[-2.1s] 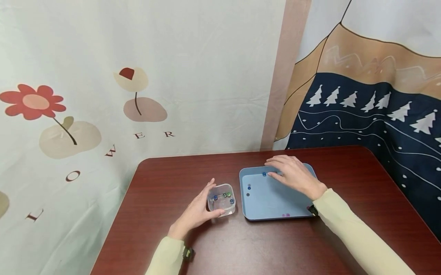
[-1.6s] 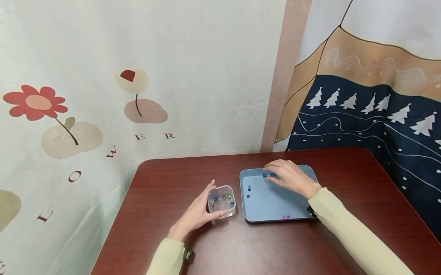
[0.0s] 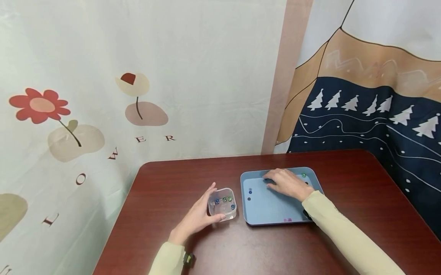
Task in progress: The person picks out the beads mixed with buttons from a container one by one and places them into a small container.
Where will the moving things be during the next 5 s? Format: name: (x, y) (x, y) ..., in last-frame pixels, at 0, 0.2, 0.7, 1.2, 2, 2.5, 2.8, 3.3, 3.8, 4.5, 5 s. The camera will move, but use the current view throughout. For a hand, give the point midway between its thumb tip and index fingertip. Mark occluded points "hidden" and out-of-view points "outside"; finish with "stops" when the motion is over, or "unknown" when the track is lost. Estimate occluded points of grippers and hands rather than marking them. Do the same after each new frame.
blue glass bead: (265, 180) (266, 181) (267, 182) (269, 183) (268, 178) (264, 176) (259, 180) (247, 187) (239, 193) (232, 198) (216, 209)
right hand: (259, 183) (260, 183) (262, 185) (263, 185) (263, 180) (259, 179) (252, 182) (241, 190) (231, 196) (224, 200) (229, 198)

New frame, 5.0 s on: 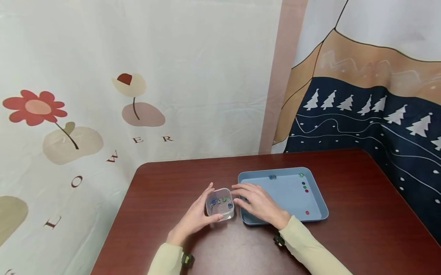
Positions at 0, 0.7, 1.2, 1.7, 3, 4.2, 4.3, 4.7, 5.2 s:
green glass bead: (301, 175) hidden hidden hidden hidden (302, 183) (302, 182) (303, 176) (290, 177)
right hand: (227, 198) (267, 184) (289, 180) (294, 181) (294, 181) (296, 183) (297, 182) (297, 178) (283, 180)

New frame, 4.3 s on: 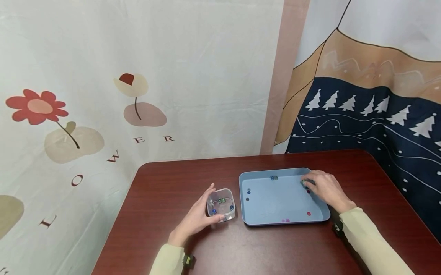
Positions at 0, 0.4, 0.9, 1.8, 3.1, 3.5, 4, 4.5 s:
green glass bead: (304, 183) (304, 177) (291, 177) (245, 186) (228, 198) (213, 211) stops
right hand: (298, 183) (298, 179) (285, 180) (238, 188) (220, 201) (220, 200) (227, 198) (253, 188)

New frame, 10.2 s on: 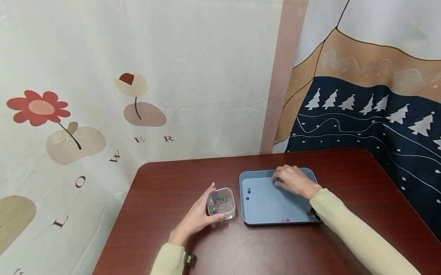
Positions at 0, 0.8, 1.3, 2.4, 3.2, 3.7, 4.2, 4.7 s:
dark blue glass bead: (276, 180) (272, 176) (260, 185) (230, 197) (231, 206) stops
right hand: (269, 184) (267, 178) (253, 187) (221, 199) (229, 194) (254, 181) (267, 181) (269, 183)

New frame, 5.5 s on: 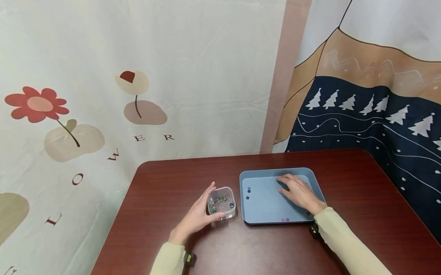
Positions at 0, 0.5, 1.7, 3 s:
gray-green glass bead: (278, 181) (280, 186) (281, 185) (239, 193)
right hand: (272, 184) (274, 187) (273, 187) (231, 195)

